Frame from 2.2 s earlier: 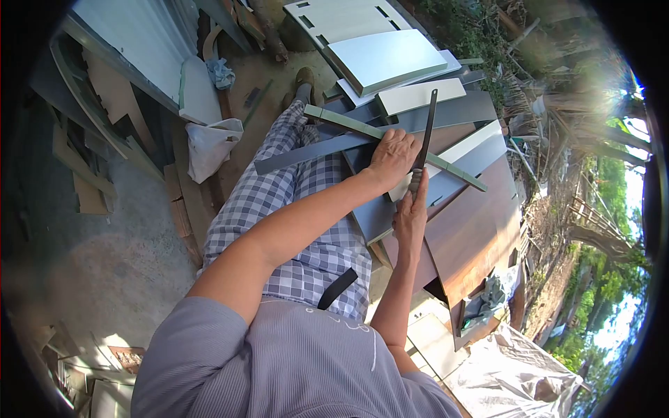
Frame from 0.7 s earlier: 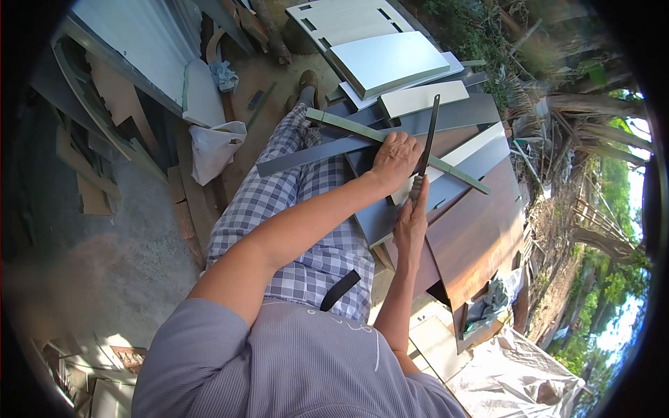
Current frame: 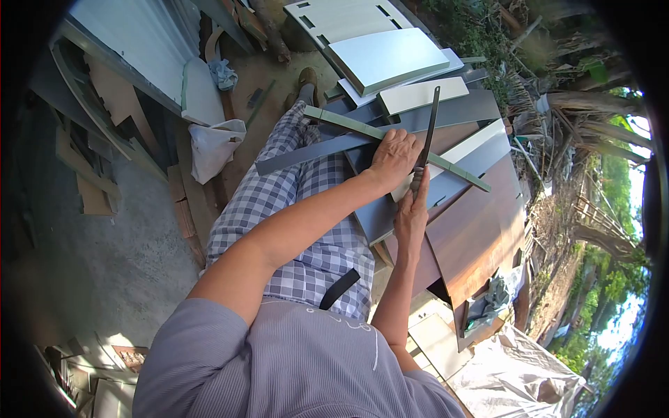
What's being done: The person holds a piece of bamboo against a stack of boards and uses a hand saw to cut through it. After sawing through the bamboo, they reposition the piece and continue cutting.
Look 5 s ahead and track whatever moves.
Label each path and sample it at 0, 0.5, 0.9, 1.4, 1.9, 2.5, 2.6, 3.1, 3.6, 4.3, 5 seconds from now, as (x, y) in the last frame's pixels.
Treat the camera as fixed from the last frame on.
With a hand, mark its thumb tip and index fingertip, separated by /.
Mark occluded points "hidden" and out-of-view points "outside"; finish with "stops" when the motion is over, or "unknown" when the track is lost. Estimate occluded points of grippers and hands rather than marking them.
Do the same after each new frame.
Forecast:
narrow hand saw with grey handle: (426, 144) (416, 182) (420, 171) (427, 149) (430, 204) (423, 195) (430, 195) (440, 204) (441, 200) (447, 181) (450, 172)
left hand: (409, 153)/(414, 147) (410, 153)/(414, 148) (409, 154)/(413, 147) (409, 152)/(414, 147) (408, 152)/(413, 150) (408, 152)/(412, 150) (408, 152)/(412, 150) (427, 160)/(431, 155) (438, 165)/(439, 163) stops
right hand: (410, 194)/(429, 171) (395, 233)/(416, 210) (397, 224)/(417, 200) (407, 201)/(427, 177) (397, 254)/(419, 235) (398, 242)/(419, 224) (402, 241)/(424, 225) (413, 247)/(433, 233) (418, 247)/(437, 230) (426, 227)/(444, 211) (429, 218)/(447, 201)

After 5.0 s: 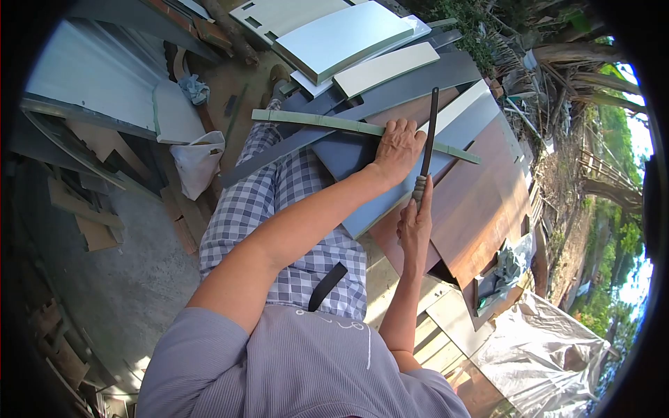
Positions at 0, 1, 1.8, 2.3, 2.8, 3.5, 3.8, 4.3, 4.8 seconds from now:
narrow hand saw with grey handle: (429, 147) (423, 168) (427, 148) (428, 144) (423, 166) (421, 172) (427, 140) (422, 170) (426, 148)
right hand: (412, 201)/(430, 179) (405, 224)/(422, 200) (410, 203)/(428, 179) (411, 198)/(428, 174) (404, 222)/(421, 197) (403, 227)/(419, 204) (412, 195)/(429, 170) (402, 227)/(418, 203) (409, 204)/(427, 180)

